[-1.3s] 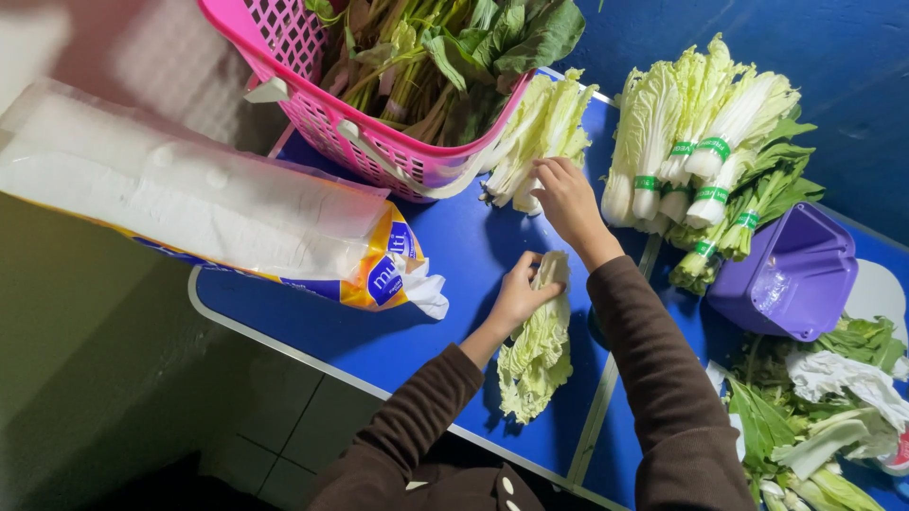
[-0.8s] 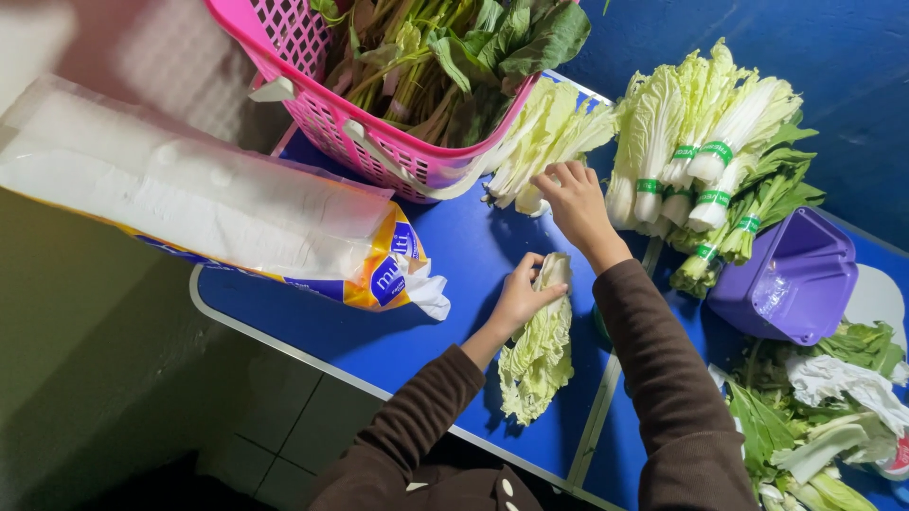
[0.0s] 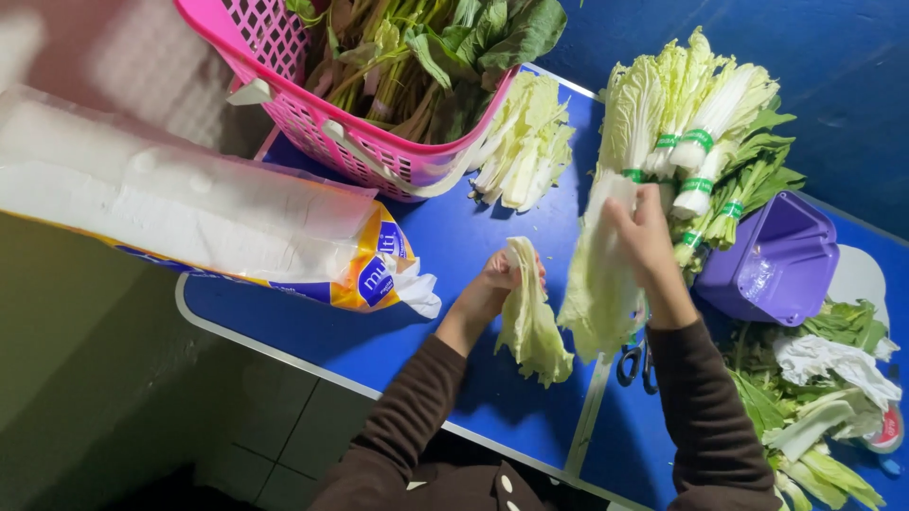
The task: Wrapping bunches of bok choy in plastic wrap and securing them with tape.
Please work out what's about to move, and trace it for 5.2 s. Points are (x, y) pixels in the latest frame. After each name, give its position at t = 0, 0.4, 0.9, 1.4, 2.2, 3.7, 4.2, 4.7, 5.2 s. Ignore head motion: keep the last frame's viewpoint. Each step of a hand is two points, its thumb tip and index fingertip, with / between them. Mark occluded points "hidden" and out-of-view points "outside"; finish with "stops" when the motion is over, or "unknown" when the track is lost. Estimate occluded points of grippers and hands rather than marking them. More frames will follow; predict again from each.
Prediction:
bunch of napa cabbage leaves: (530, 315) (529, 326) (536, 325) (537, 326) (536, 323) (552, 293) (578, 303) (598, 315) (553, 325)
large napa cabbage leaf: (598, 277) (570, 330) (569, 287) (573, 292) (578, 293) hidden hidden hidden hidden
left hand: (530, 271)/(537, 267) (557, 283)/(559, 267) (561, 288)/(556, 255) (567, 301)/(570, 271) (562, 276)/(561, 262) (575, 291)/(570, 265) (602, 319)/(631, 278) (623, 338)/(643, 296) (582, 269)/(563, 254)
right hand: (610, 200)/(626, 199) (551, 256)/(564, 247) (574, 255)/(583, 247) (584, 258)/(593, 254) (597, 256)/(598, 257) (576, 263)/(591, 272) (632, 334)/(654, 337) (635, 325)/(672, 333) (593, 316)/(603, 288)

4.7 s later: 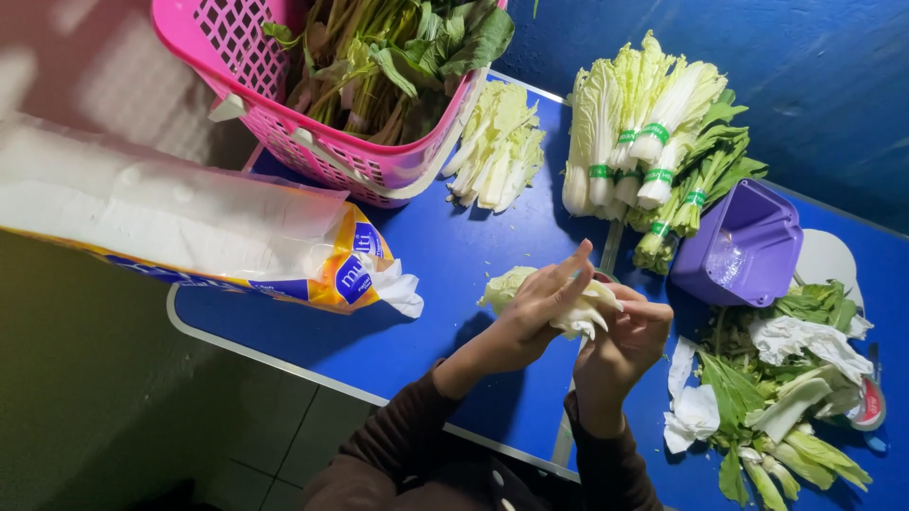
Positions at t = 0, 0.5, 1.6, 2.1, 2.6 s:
bunch of napa cabbage leaves: (554, 298) (522, 315) (553, 315) (564, 317) (531, 306)
left hand: (579, 318)/(588, 274) (546, 261)/(529, 248) (543, 328)/(573, 280) (558, 321)/(578, 271) (543, 314)/(561, 275)
right hand: (590, 306)/(622, 310) (558, 304)/(566, 277) (557, 326)/(583, 324) (575, 326)/(605, 318) (606, 310)/(631, 314)

